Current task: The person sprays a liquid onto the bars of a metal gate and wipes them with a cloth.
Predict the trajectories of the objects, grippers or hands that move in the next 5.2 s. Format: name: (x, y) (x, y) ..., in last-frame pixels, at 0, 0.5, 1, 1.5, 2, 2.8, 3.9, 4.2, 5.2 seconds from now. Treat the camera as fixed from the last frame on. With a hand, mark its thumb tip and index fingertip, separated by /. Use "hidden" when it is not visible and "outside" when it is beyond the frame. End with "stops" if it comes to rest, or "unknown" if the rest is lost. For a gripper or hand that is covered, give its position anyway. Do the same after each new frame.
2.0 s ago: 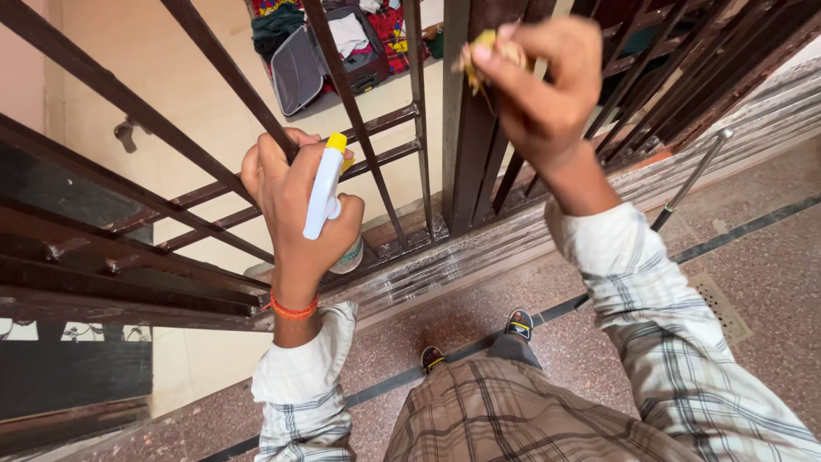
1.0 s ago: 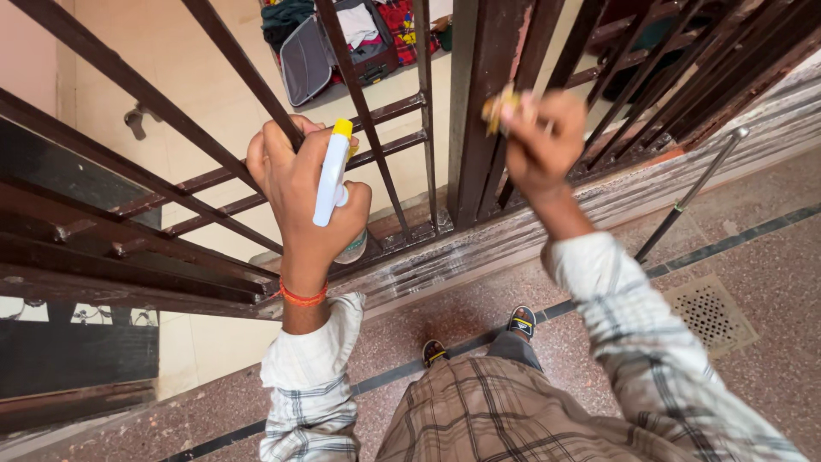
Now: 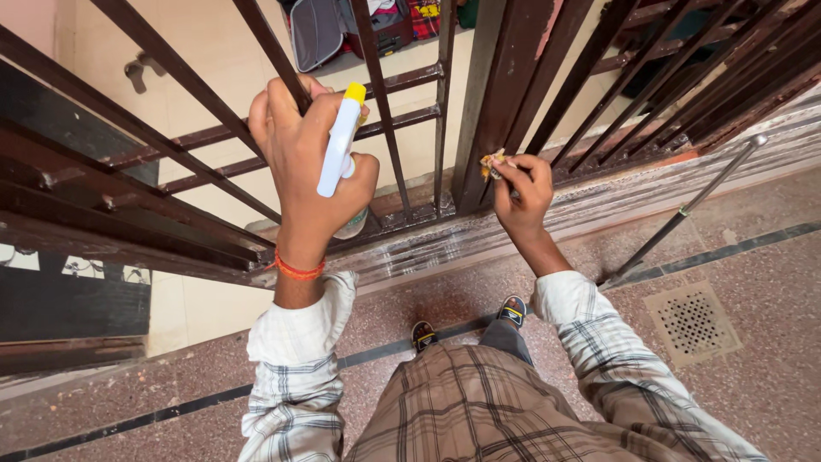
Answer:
spray bottle with white head and yellow nozzle: (343, 154) (347, 149) (345, 148) (350, 145) (348, 143) (347, 147) (355, 151) (355, 151) (361, 154)
small yellow cloth: (493, 163) (506, 74) (472, 169) (472, 172) (482, 151) (473, 215) (535, 84) (519, 135) (501, 191)
right hand: (502, 176)/(500, 168) (520, 79)/(512, 71) (477, 170)/(472, 169) (476, 176)/(472, 174) (484, 160)/(483, 160) (480, 224)/(469, 216) (544, 102)/(541, 88) (534, 142)/(531, 134) (503, 200)/(504, 194)

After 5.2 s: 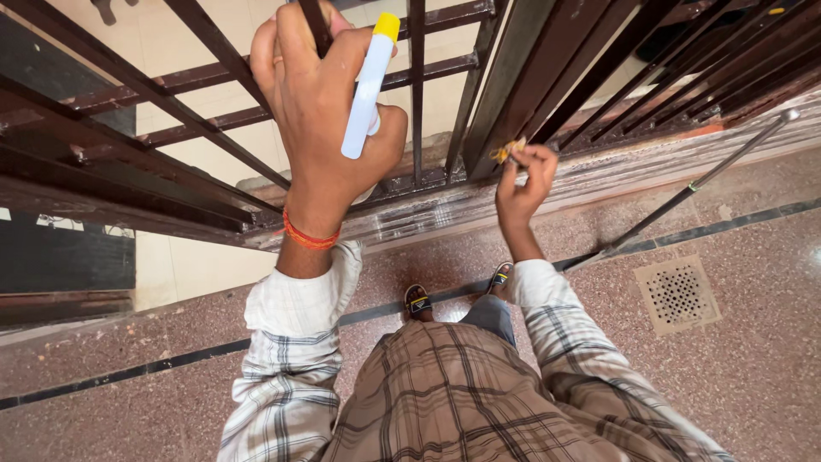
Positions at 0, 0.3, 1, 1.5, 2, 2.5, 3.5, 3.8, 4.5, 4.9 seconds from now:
spray bottle with white head and yellow nozzle: (368, 103) (368, 102) (367, 100) (356, 115) (355, 110) (383, 97) (419, 73) (420, 74) (424, 84) (429, 88)
small yellow cloth: (511, 151) (493, 176) (468, 174) (500, 143) (473, 189) (527, 77) (535, 7) (521, 34) (496, 24) (474, 56)
left hand: (374, 105)/(379, 58) (375, 106)/(380, 59) (369, 104)/(376, 48) (370, 110)/(362, 89) (357, 113)/(370, 63) (393, 97)/(397, 37) (425, 76)/(434, 10) (427, 75)/(435, 7) (425, 83)/(440, 23) (445, 93)/(452, 33)
right hand: (512, 161)/(514, 155) (495, 179)/(499, 172) (472, 178)/(471, 172) (507, 153)/(505, 150) (477, 192)/(475, 186) (535, 88)/(536, 83) (538, 15)/(536, 4) (526, 46)/(524, 35) (516, 39)/(513, 27) (484, 61)/(475, 53)

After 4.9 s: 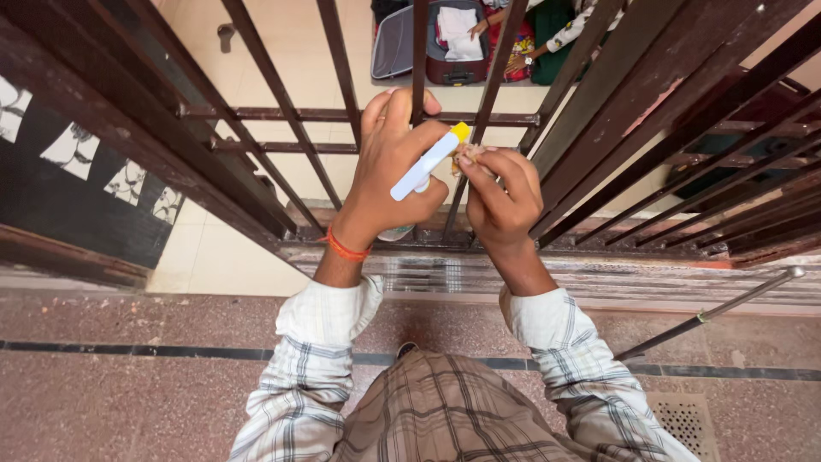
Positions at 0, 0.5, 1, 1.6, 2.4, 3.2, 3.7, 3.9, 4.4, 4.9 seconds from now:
spray bottle with white head and yellow nozzle: (425, 169) (421, 170) (339, 213) (300, 205) (303, 199) stops
small yellow cloth: (463, 157) (464, 151) (458, 155) (426, 157) (434, 140) (426, 134) (468, 133) (449, 183) (458, 160) (471, 187)
left hand: (436, 176)/(448, 139) (437, 181)/(453, 145) (355, 220)/(371, 188) (312, 207)/(323, 173) (309, 201)/(329, 173) stops
right hand: (472, 162)/(462, 155) (470, 160)/(463, 152) (459, 163)/(457, 153) (434, 166)/(430, 148) (445, 156)/(443, 138) (436, 149)/(426, 132) (468, 146)/(461, 134) (453, 187)/(446, 179) (455, 171)/(461, 157) (461, 188)/(479, 195)

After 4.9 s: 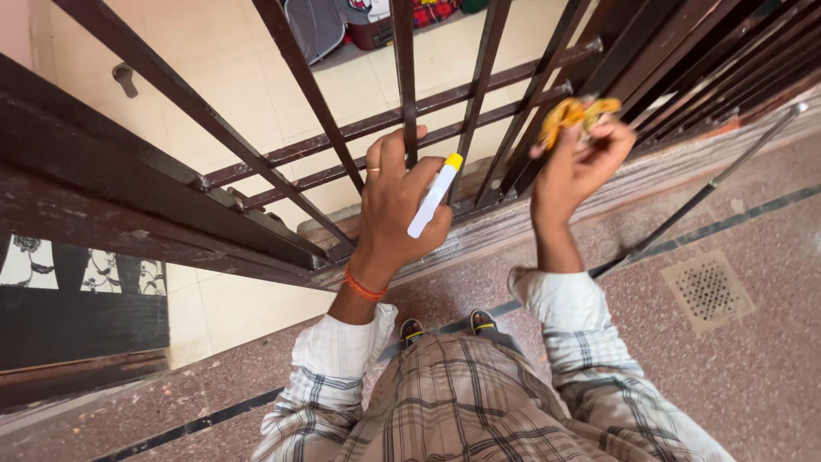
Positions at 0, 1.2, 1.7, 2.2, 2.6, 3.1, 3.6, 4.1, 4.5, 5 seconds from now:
spray bottle with white head and yellow nozzle: (434, 201) (469, 193) (458, 193) (417, 203) stops
small yellow cloth: (576, 118) (595, 101) (582, 114) (538, 122) (520, 142) (536, 121) (541, 120) (525, 140) (545, 110) (512, 154)
left hand: (431, 200)/(442, 165) (468, 189)/(477, 156) (458, 191)/(465, 158) (418, 199)/(427, 165) (415, 200)/(423, 166) (420, 200)/(429, 167) (416, 197)/(427, 166) (420, 197)/(429, 163) stops
right hand: (564, 123)/(589, 123) (590, 104)/(621, 58) (577, 118)/(597, 94) (529, 122)/(549, 110) (522, 149)/(544, 116) (530, 128)/(546, 120) (541, 121)/(552, 89) (524, 145)/(534, 120) (550, 113)/(565, 70) (513, 155)/(516, 138)

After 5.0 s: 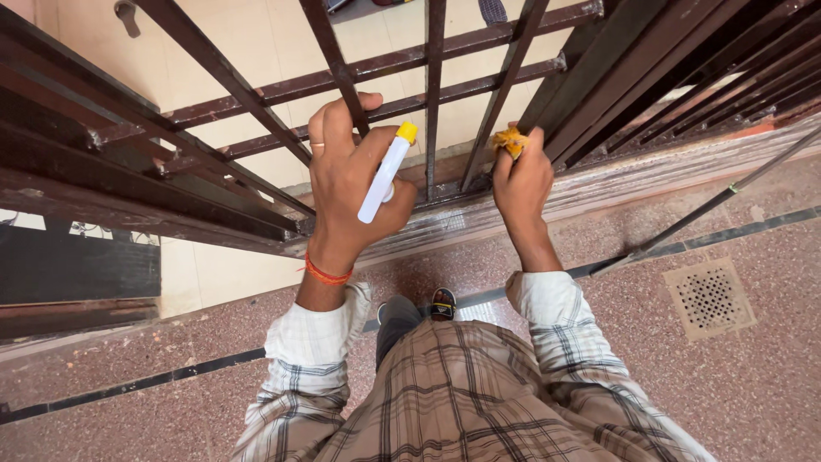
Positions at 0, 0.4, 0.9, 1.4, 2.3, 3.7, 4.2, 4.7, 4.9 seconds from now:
small yellow cloth: (511, 141) (543, 96) (508, 145) (539, 92) (516, 117) (495, 168) (516, 135) (493, 179) (504, 159)
right hand: (511, 143)/(517, 124) (543, 104)/(556, 64) (507, 150)/(519, 123) (542, 95)/(554, 56) (511, 116)/(519, 108) (497, 171)/(501, 155) (520, 139)/(519, 113) (493, 182)/(496, 170) (504, 163)/(509, 142)

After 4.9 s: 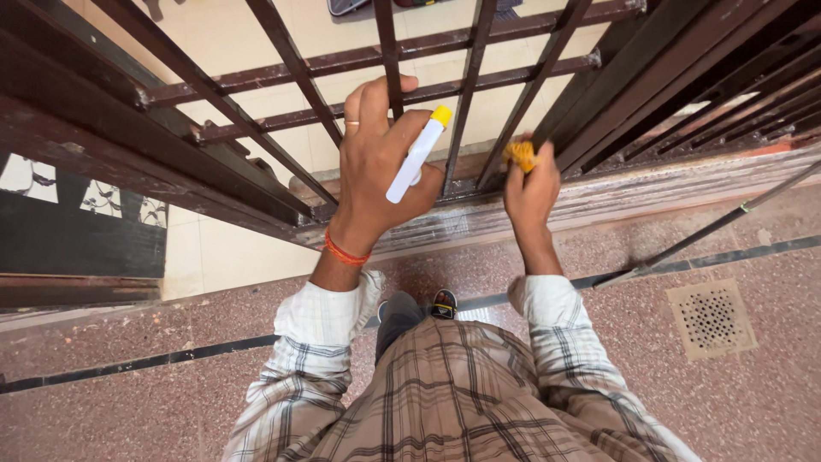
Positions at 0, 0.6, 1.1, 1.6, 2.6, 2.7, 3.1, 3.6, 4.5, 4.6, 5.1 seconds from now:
small yellow cloth: (520, 154) (512, 163) (536, 130) (508, 172) (522, 118) (524, 107) (490, 144) (503, 120) (483, 143) (473, 168) (490, 124)
right hand: (520, 158)/(526, 137) (512, 168)/(519, 156) (538, 137)/(552, 103) (505, 176)/(514, 165) (524, 123)/(579, 67) (526, 96)/(598, 49) (496, 143)/(533, 96) (497, 117)/(499, 95) (487, 144)/(488, 123) (478, 167)/(479, 145) (491, 129)/(498, 91)

